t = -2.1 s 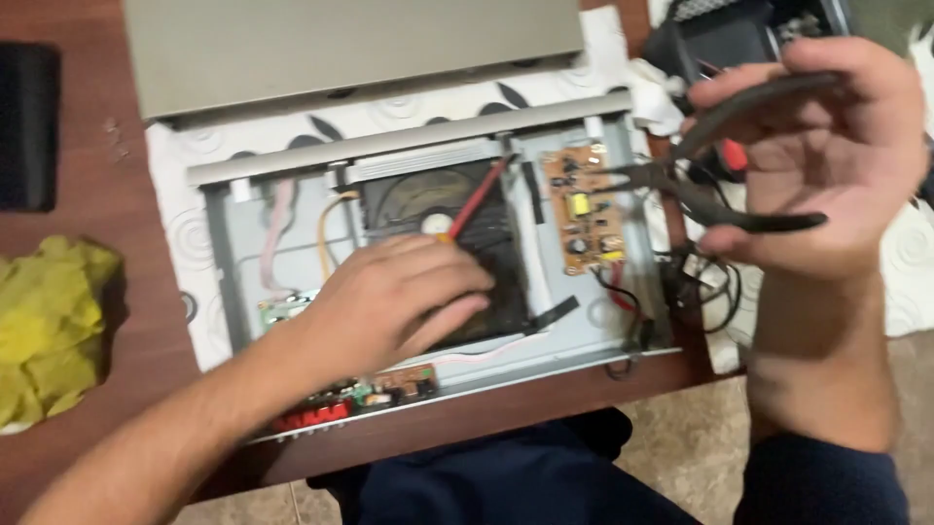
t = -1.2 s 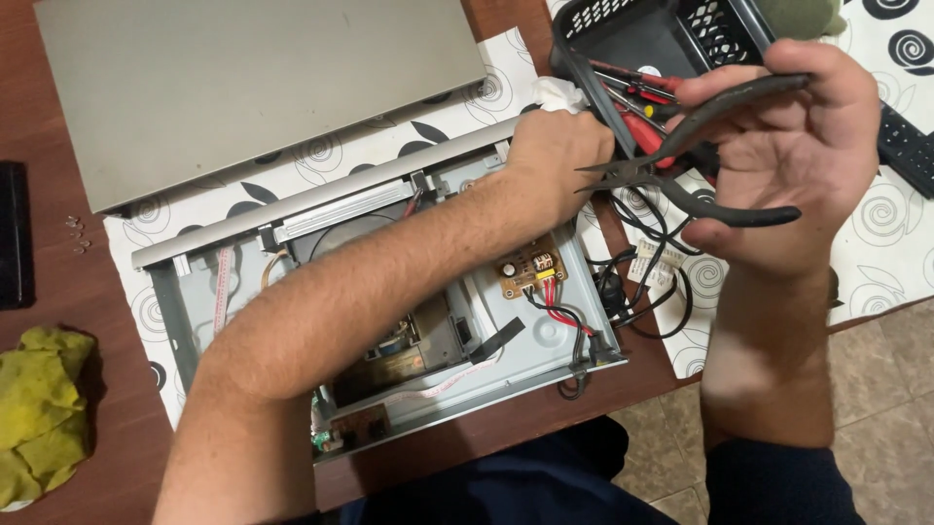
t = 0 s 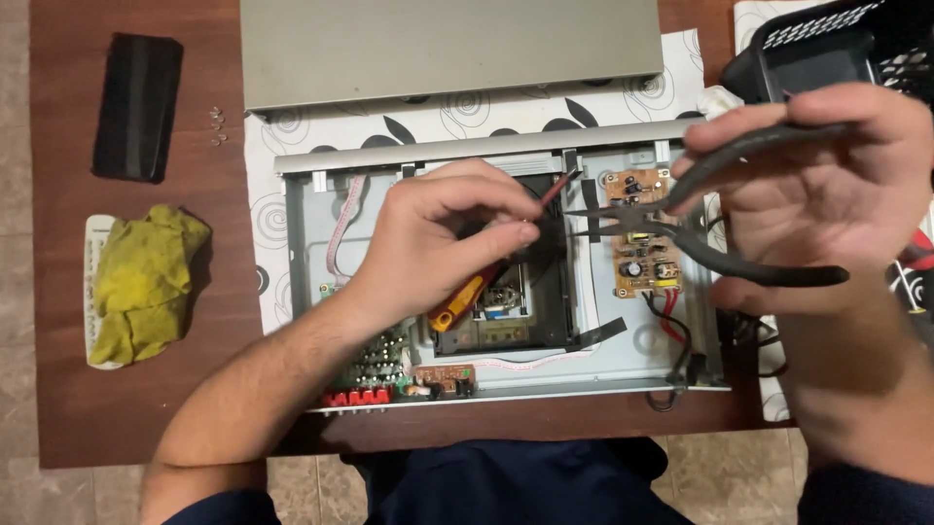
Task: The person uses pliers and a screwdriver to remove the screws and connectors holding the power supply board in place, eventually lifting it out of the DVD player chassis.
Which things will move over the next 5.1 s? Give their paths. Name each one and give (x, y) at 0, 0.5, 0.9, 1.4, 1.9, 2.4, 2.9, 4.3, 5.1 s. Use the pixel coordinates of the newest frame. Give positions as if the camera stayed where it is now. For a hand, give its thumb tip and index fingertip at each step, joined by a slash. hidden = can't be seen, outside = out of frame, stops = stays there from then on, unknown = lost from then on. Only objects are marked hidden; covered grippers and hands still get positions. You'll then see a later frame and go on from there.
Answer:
black needle-nose pliers: (671, 219) (661, 239) (662, 253) (660, 256) (672, 201) (608, 193) (600, 199) (598, 208) (783, 175)
small silver screw: hidden (546, 224) (552, 221) (557, 226) (599, 198) (570, 186) (566, 189) hidden hidden
left hand: (535, 232)/(538, 212) (541, 234)/(542, 217) (544, 234)/(548, 209) (549, 238)/(555, 214) (524, 269)/(530, 227) (491, 252)/(489, 228) (494, 254)/(489, 228) (496, 255)/(491, 229) (530, 281)/(533, 241)
right hand: (725, 305)/(805, 114) (698, 319)/(801, 194) (682, 328)/(800, 237) (678, 326)/(714, 236) (709, 281)/(729, 139) (621, 246)/(613, 164) (605, 253)/(602, 169) (662, 241)/(595, 166) (749, 214)/(825, 120)

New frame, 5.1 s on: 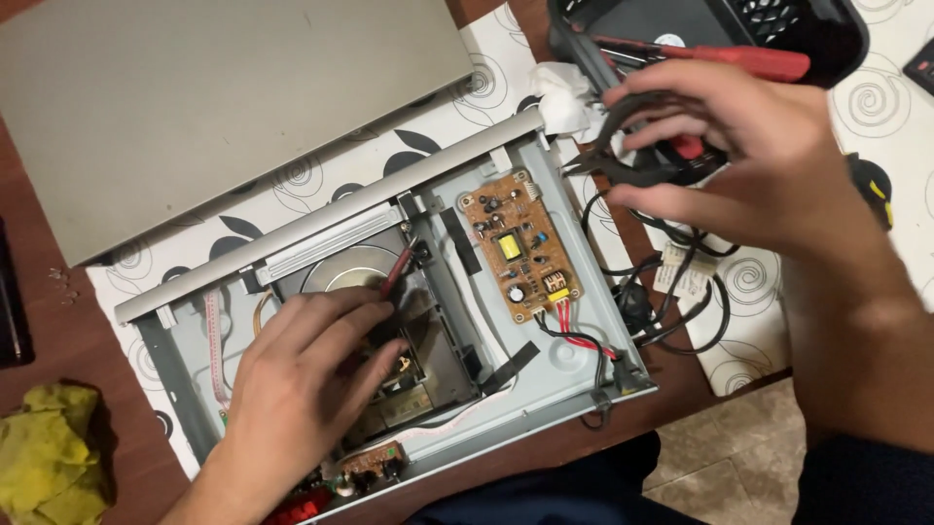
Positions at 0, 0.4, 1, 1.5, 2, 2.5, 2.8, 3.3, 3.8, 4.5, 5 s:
black needle-nose pliers: (616, 157) (626, 160) (652, 159) (636, 213) (432, 323) (372, 343) (359, 358) (347, 368) (359, 362) (342, 452) (314, 466)
red and yellow screwdriver: (388, 286) (388, 286) (388, 286) (388, 286) (388, 286) (388, 286) (388, 286) (388, 286) (388, 286) (396, 311) (360, 334)
small silver screw: hidden hidden hidden hidden hidden hidden (315, 360) (303, 353) (291, 368) hidden hidden
left hand: (403, 352)/(388, 311) (482, 309)/(481, 292) (575, 152)/(563, 161) (511, 248)/(520, 249) (329, 379)/(334, 371) (299, 388)/(282, 374) (304, 380)/(291, 361) (295, 373)/(283, 353) (295, 370)/(286, 348) (326, 424)/(317, 389) (283, 399)/(280, 377)
right hand: (602, 206)/(631, 87) (609, 207)/(640, 65) (644, 213)/(670, 65) (694, 264)/(717, 80) (499, 365)/(434, 204) (449, 386)/(362, 236) (443, 403)/(358, 273) (431, 425)/(375, 317) (439, 416)/(391, 312) (395, 498)/(331, 416) (357, 496)/(281, 448)

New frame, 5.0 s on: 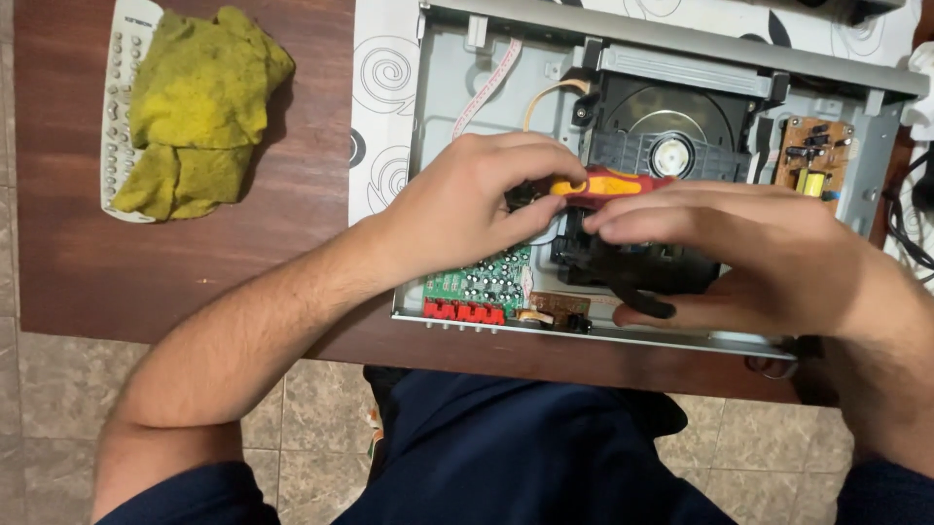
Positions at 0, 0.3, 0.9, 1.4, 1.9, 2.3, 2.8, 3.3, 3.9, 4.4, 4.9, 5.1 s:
black needle-nose pliers: (613, 277) (604, 271) (601, 271) (625, 267) (862, 225) outside outside outside (896, 258) (885, 263) (907, 258) (901, 260)
red and yellow screwdriver: (635, 185) (618, 180) (621, 180) (614, 184) (742, 184) (765, 203) (796, 228) (828, 254) (828, 254) (828, 254) (728, 234) (784, 99)
small silver screw: hidden hidden hidden hidden hidden hidden hidden hidden (799, 223) (790, 233) (779, 220) (772, 223)
left hand: (567, 199)/(590, 176) (565, 196)/(588, 178) (564, 198)/(587, 177) (563, 198)/(586, 180) (604, 222)/(609, 164) (834, 184)/(837, 179) (834, 146)/(814, 157) (888, 211)/(898, 206) (785, 233)/(783, 215) (772, 248)/(784, 213) (661, 249)/(674, 240) (702, 122)/(701, 104)
right hand: (630, 327)/(606, 241) (630, 307)/(589, 224) (632, 309)/(580, 223) (667, 318)/(628, 208) (879, 322)/outside outside outside outside (891, 343)/outside (891, 347)/outside (884, 326)/outside (883, 326)/outside

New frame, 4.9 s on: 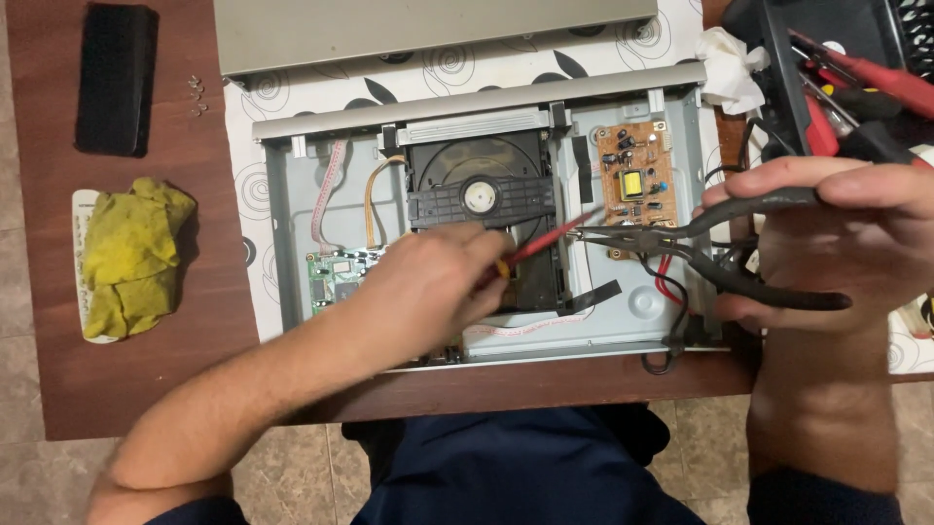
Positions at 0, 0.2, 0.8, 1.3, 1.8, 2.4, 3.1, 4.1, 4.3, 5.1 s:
black needle-nose pliers: (689, 242) (697, 243) (654, 246) (658, 239) (642, 280) (609, 288) (595, 291) (619, 287) (623, 282) (410, 340)
red and yellow screwdriver: (511, 260) (487, 148) (467, 85) (439, 90) stops
small silver screw: (574, 233) (580, 235) (560, 241) (568, 240) (581, 284) (564, 282) hidden hidden hidden hidden
left hand: (497, 279)/(507, 269) (474, 172)/(466, 159) (451, 84)/(453, 102) (487, 173)/(510, 154) (507, 346)/(543, 325) (516, 336)/(544, 314) (526, 331)/(544, 311) (532, 330)/(541, 308) (518, 344)/(541, 320) (396, 276)/(370, 275)
right hand: (711, 308)/(836, 189) (723, 307)/(847, 185) (688, 309)/(778, 190) (687, 305)/(756, 185) (643, 327)/(685, 216) (610, 336)/(628, 242) (600, 344)/(609, 257) (637, 346)/(660, 240) (655, 370)/(691, 229) (521, 346)/(430, 227)

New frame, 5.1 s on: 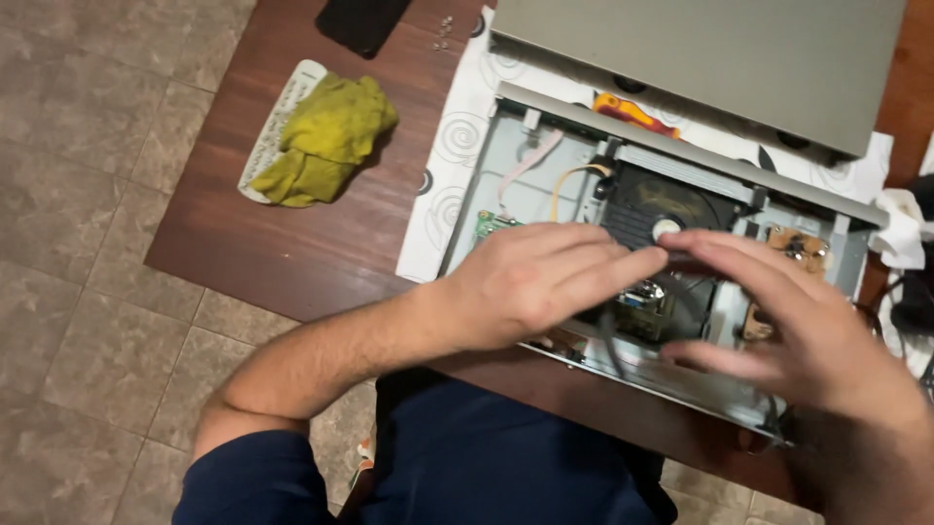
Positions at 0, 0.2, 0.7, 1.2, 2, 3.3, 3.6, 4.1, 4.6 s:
black needle-nose pliers: (610, 324) (530, 245) (438, 222) (442, 222) (448, 234) stops
red and yellow screwdriver: (649, 120) (649, 120) (631, 101) (627, 107) (644, 104) (685, 162) (684, 166) (677, 186) (678, 176)
left hand: (621, 264)/(656, 254) (518, 225)/(538, 222) (437, 195)/(460, 196) (425, 204)/(461, 188) (591, 181)/(622, 177) (630, 175)/(651, 151) (633, 179)/(653, 152) (632, 184)/(662, 169) (634, 187)/(664, 178)
right hand: (673, 372)/(681, 238) (669, 219)/(663, 156) (631, 120)/(619, 94) (651, 109)/(641, 86) (673, 126)/(673, 81) (689, 165)/(756, 48) (692, 171)/(747, 61) (716, 195)/(730, 125) (719, 183)/(724, 106)

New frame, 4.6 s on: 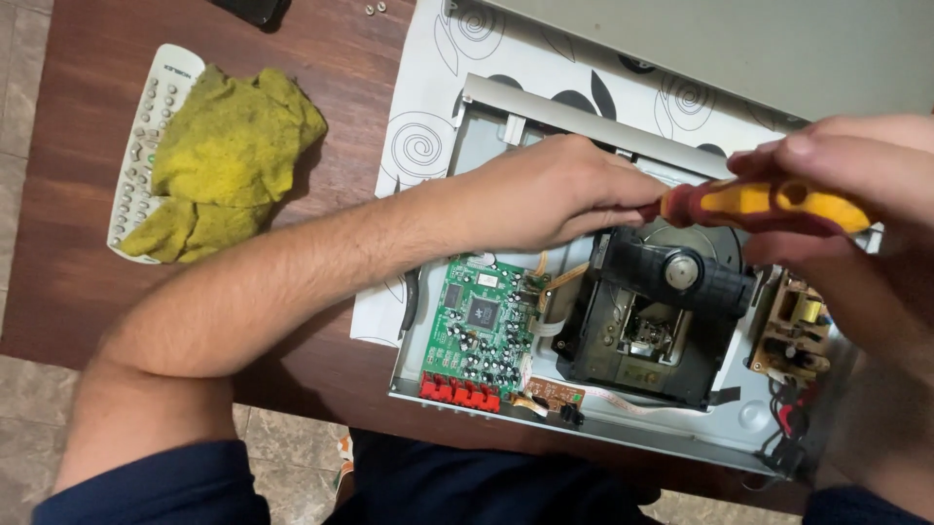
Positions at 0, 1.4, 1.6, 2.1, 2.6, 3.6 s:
right hand: (764, 244)/(793, 153) (674, 209)/(725, 167) (728, 257)/(717, 179) (717, 252)/(783, 163) (681, 220)/(801, 198) (751, 248)/(758, 193)

